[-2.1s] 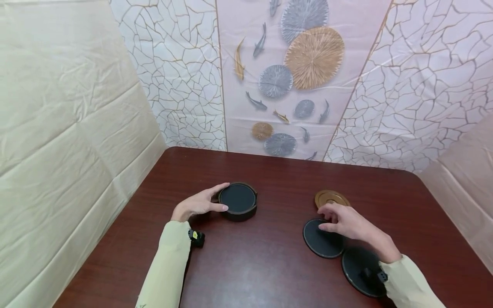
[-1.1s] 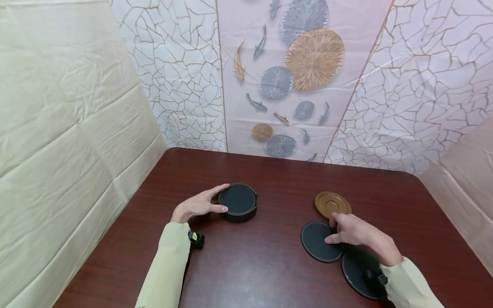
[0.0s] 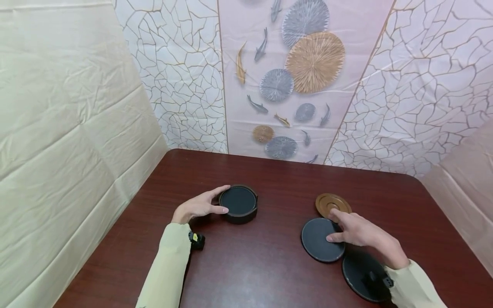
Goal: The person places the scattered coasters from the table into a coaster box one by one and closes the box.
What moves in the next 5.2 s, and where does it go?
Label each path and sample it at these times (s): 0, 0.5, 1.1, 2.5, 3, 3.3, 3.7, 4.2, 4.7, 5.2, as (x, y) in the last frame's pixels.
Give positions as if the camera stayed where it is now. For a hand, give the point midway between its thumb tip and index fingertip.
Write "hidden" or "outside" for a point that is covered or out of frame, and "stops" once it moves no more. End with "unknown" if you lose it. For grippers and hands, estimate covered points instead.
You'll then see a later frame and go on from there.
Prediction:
round black coaster: (323, 240) (325, 238) (323, 236) (295, 213) (281, 204) (274, 199) (267, 195) (259, 192) (250, 195) (245, 197)
right hand: (330, 226) (329, 228) (325, 223) (300, 201) (289, 194) (285, 190) (280, 187) (273, 187) (265, 190) (260, 192)

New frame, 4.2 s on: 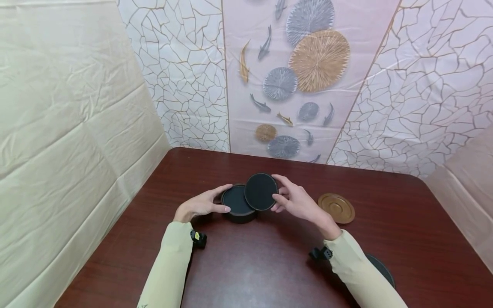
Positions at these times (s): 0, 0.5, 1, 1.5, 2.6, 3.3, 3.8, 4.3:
round black coaster: (261, 192) (252, 195) (247, 196) (244, 198) stops
right hand: (276, 186) (267, 189) (263, 191) (260, 193) (256, 198) (268, 205) (289, 213) (306, 216)

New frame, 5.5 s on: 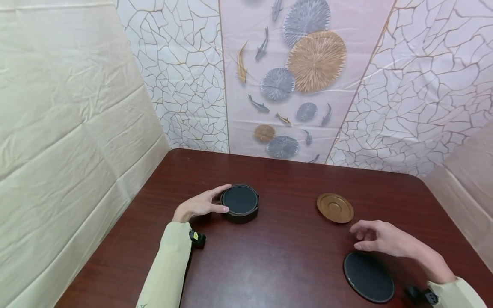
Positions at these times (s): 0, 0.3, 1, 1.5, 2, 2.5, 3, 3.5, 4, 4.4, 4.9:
round black coaster: (369, 277) (369, 277) (368, 277) (368, 276) (370, 276) (374, 267) (373, 261) (366, 253) (346, 237) (330, 226) (315, 217)
right hand: (355, 238) (358, 244) (364, 255) (364, 255) (367, 252) (372, 244) (367, 238) (359, 232) (345, 219) (336, 209) (325, 202)

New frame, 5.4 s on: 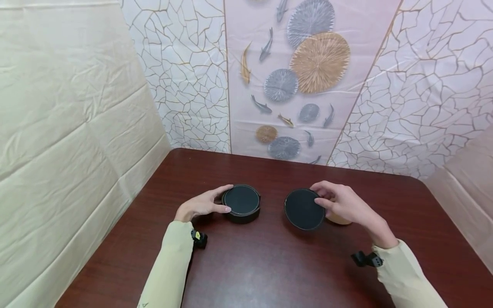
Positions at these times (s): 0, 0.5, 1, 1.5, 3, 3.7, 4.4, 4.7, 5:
round black coaster: (305, 210) (290, 203) (278, 199) (267, 194) (244, 199) stops
right hand: (316, 196) (304, 191) (293, 189) (283, 185) (260, 192) (259, 194) (260, 193) (267, 193) (281, 192)

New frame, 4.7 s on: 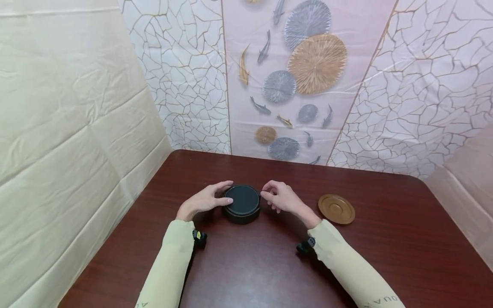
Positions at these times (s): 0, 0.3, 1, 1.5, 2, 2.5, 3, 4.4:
round brown wooden lid: (337, 209) (337, 209) (337, 209) (337, 209) (337, 209) (336, 208) (337, 208) (330, 196)
left hand: (238, 191) (238, 187) (237, 169) (233, 165) (239, 176) (241, 187) (239, 194) (236, 199)
right hand: (266, 193) (280, 192) (322, 178) (343, 182) (348, 193) (343, 203) (347, 201) (340, 183)

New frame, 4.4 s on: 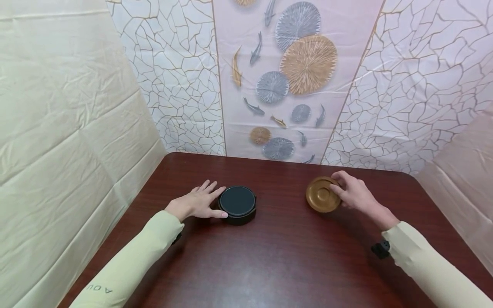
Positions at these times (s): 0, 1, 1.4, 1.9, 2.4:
round brown wooden lid: (324, 194) (287, 188) (272, 189) (249, 191) (239, 196)
right hand: (334, 182) (300, 178) (286, 179) (265, 183) (254, 189)

